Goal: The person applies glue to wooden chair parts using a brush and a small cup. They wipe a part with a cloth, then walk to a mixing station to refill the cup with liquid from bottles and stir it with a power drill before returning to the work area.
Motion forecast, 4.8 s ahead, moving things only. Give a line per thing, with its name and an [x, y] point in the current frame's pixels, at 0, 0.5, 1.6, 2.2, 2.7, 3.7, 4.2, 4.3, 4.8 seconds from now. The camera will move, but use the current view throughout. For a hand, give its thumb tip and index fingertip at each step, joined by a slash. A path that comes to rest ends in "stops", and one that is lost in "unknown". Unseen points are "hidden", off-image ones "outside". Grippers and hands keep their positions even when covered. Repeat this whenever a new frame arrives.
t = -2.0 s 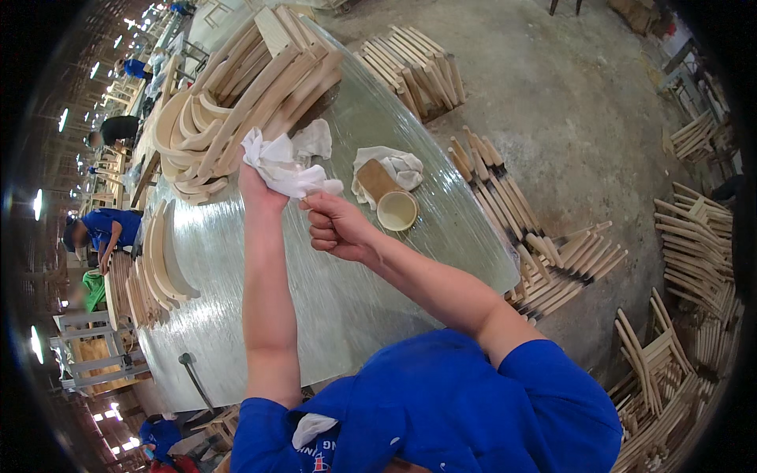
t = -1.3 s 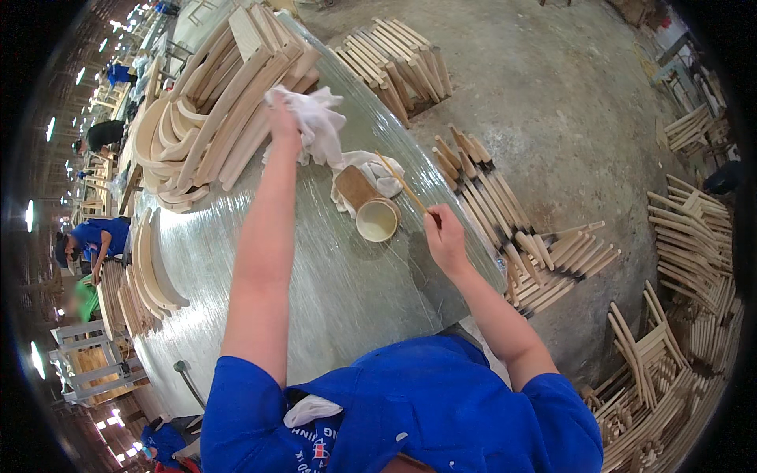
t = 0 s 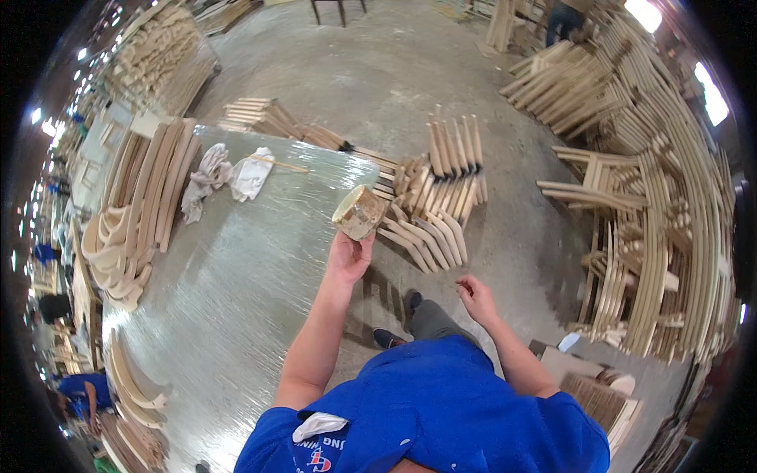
paper glue cup with flat brown base: [358, 213] [557, 223] [579, 55] outside outside outside outside outside outside
left hand: [348, 220]/[362, 213] [504, 223]/[515, 219] [549, 63]/[558, 68] [470, 13]/[474, 12] outside outside outside outside outside
right hand: [463, 288]/[461, 281] [562, 301]/[559, 297] [595, 202]/[595, 204] [532, 30]/[532, 32] [515, 45]/[516, 49] outside outside outside outside

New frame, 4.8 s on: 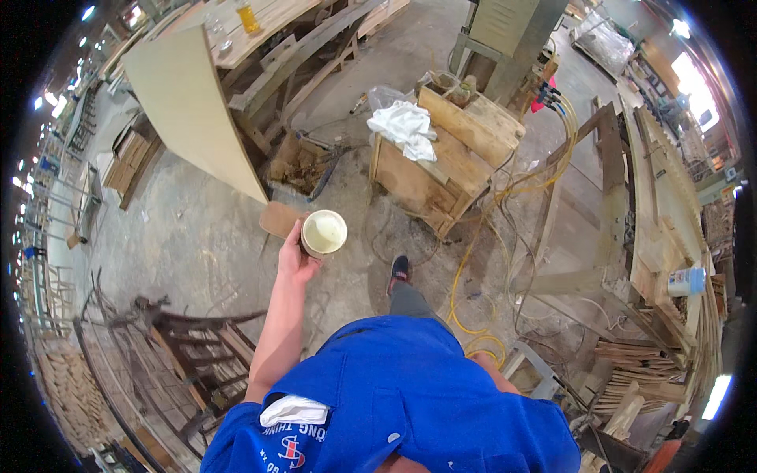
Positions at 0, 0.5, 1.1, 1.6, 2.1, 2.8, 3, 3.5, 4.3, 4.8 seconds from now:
paper glue cup with flat brown base: [323, 233] [296, 140] [275, 91] [288, 87] [290, 87] [304, 76] [307, 69] [353, 28] outside outside
left hand: [298, 220]/[313, 214] [280, 133]/[295, 128] [264, 80]/[279, 84] [282, 75]/[293, 81] [286, 77]/[297, 82] [292, 64]/[305, 69] [296, 58]/[309, 62] [344, 18]/[353, 25] outside outside
right hand: [468, 359]/[470, 363] [478, 142]/[481, 142] [485, 132]/[478, 140] [488, 133]/[480, 138] [498, 147]/[494, 156] [384, 114]/[385, 121] [384, 87]/[386, 90] [383, 49]/[383, 52] [450, 8]/[450, 10] [481, 9]/[482, 12]

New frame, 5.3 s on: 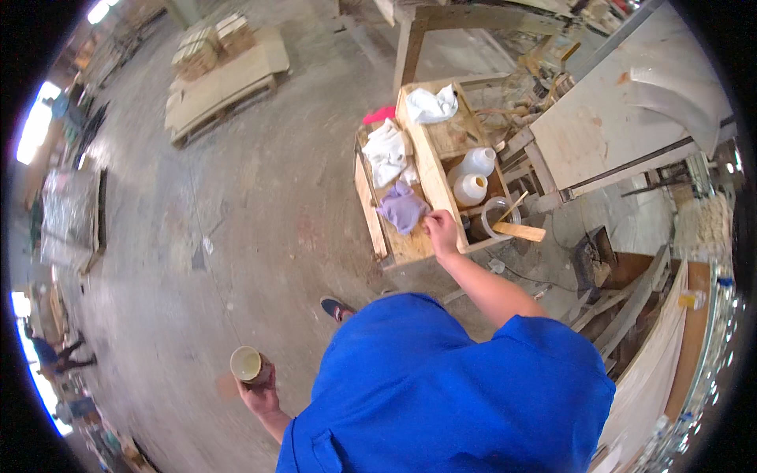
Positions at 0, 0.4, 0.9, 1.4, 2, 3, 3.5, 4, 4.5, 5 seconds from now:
paper glue cup with flat brown base: [248, 365] [220, 213] [287, 127] [355, 78] [397, 91] [402, 124] [402, 127] [396, 140] [392, 159] [366, 77]
plastic bottle of amber liquid: [471, 189] [471, 189] [473, 190] [560, 164] [413, 89] [426, 113] [424, 137] [380, 181] [343, 151] [497, 182]
left hand: [234, 374]/[239, 358] [200, 209]/[218, 202] [272, 112]/[291, 119] [354, 57]/[366, 71] [402, 66]/[411, 87] [417, 97]/[421, 122] [419, 101]/[421, 125] [411, 120]/[414, 137] [410, 141]/[405, 159] [370, 64]/[383, 73]
right hand: [425, 216]/[427, 215] [461, 200]/[493, 206] [459, 185]/[498, 199] [573, 186]/[620, 249] [398, 118]/[446, 92] [423, 134]/[445, 110] [423, 158]/[444, 135] [357, 186]/[401, 175] [326, 159]/[352, 144] [484, 165]/[530, 207]

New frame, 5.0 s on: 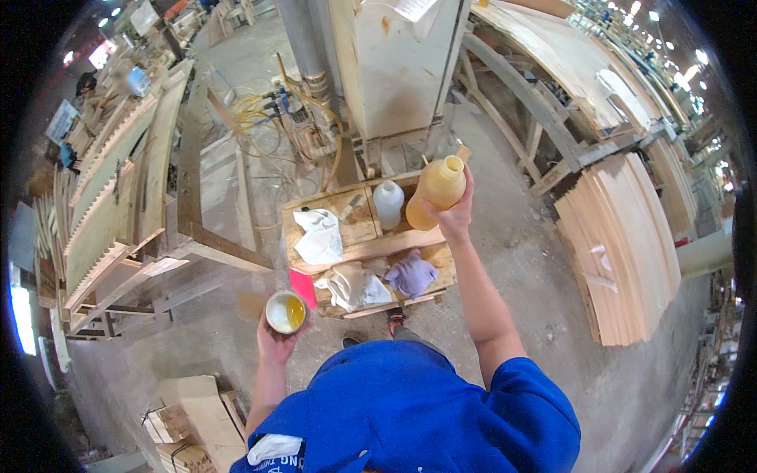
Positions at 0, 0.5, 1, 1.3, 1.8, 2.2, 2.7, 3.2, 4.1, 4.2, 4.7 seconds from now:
paper glue cup with flat brown base: [285, 312] [301, 323] [300, 328] [286, 358] [288, 326] [303, 290] [329, 306] [335, 309] stops
plastic bottle of amber liquid: [436, 192] [414, 208] stops
white translucent plastic bottle: [388, 203] [388, 203] [388, 196] [380, 192] [407, 139] [389, 255] [372, 323] stops
left hand: [268, 306]/[278, 293] [280, 322]/[284, 308] [277, 327]/[287, 313] [272, 354]/[278, 339] [267, 321]/[281, 309] [276, 287]/[296, 275] [301, 304]/[319, 294] [310, 306]/[328, 297] stops
right hand: [424, 202]/[461, 165] [406, 217]/[431, 189] [371, 206]/[407, 187] [373, 197]/[404, 174] [408, 149]/[471, 100] [377, 284]/[400, 219] [392, 346]/[377, 292] [391, 349]/[372, 291] stops

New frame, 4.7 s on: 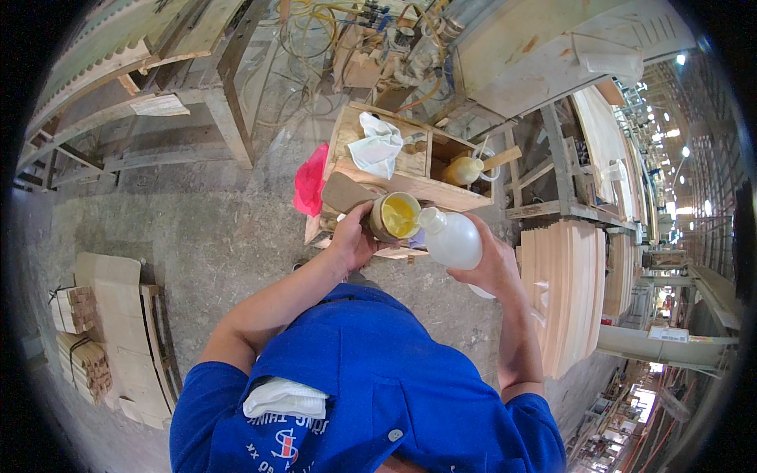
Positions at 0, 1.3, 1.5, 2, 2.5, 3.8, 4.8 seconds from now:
paper glue cup with flat brown base: [395, 218] [394, 199] [394, 194] [397, 195] [411, 191] [304, 199] [281, 215]
white translucent plastic bottle: [454, 241] [435, 253] [431, 250] [428, 257] [426, 257] [466, 135] [450, 151]
purple rag: [416, 239] [416, 239] [416, 239] [416, 239] [416, 239] [416, 239] [415, 221]
left hand: [370, 203]/[390, 202] [369, 191]/[379, 180] [370, 190]/[368, 171] [374, 191]/[371, 173] [389, 183]/[387, 165] [288, 206]/[299, 187] [265, 212]/[283, 198]
right hand: [455, 274]/[468, 216] [424, 278]/[451, 229] [422, 276]/[450, 226] [423, 281]/[446, 231] [422, 282]/[436, 233] [463, 146]/[489, 113] [411, 237]/[423, 218]

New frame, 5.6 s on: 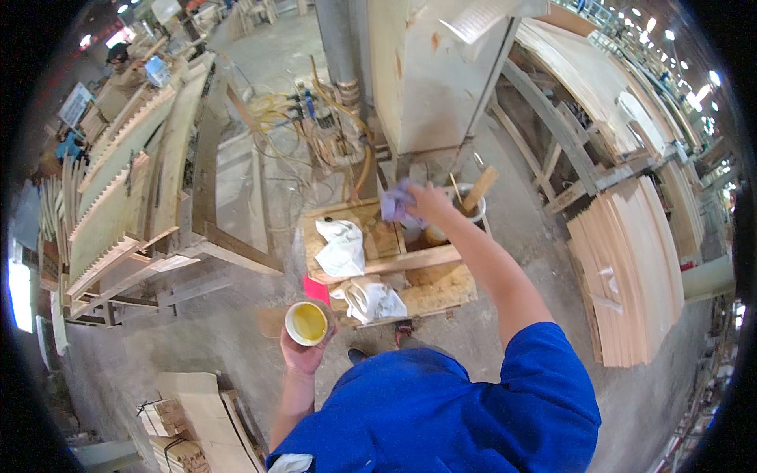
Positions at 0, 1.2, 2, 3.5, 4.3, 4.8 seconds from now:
paper glue cup with flat brown base: [307, 323] [387, 410] [582, 248] [438, 32] outside outside
purple rag: [399, 202] [439, 314] [546, 267] hidden hidden hidden
left hand: [286, 323]/[298, 307] [374, 417]/[380, 400] [573, 241]/[581, 241] [427, 29]/[437, 28] outside outside
right hand: [412, 207]/[412, 189] [435, 300]/[431, 281] [584, 292]/[582, 285] [440, 46]/[438, 47] [431, 42]/[431, 45] [412, 40]/[413, 43]

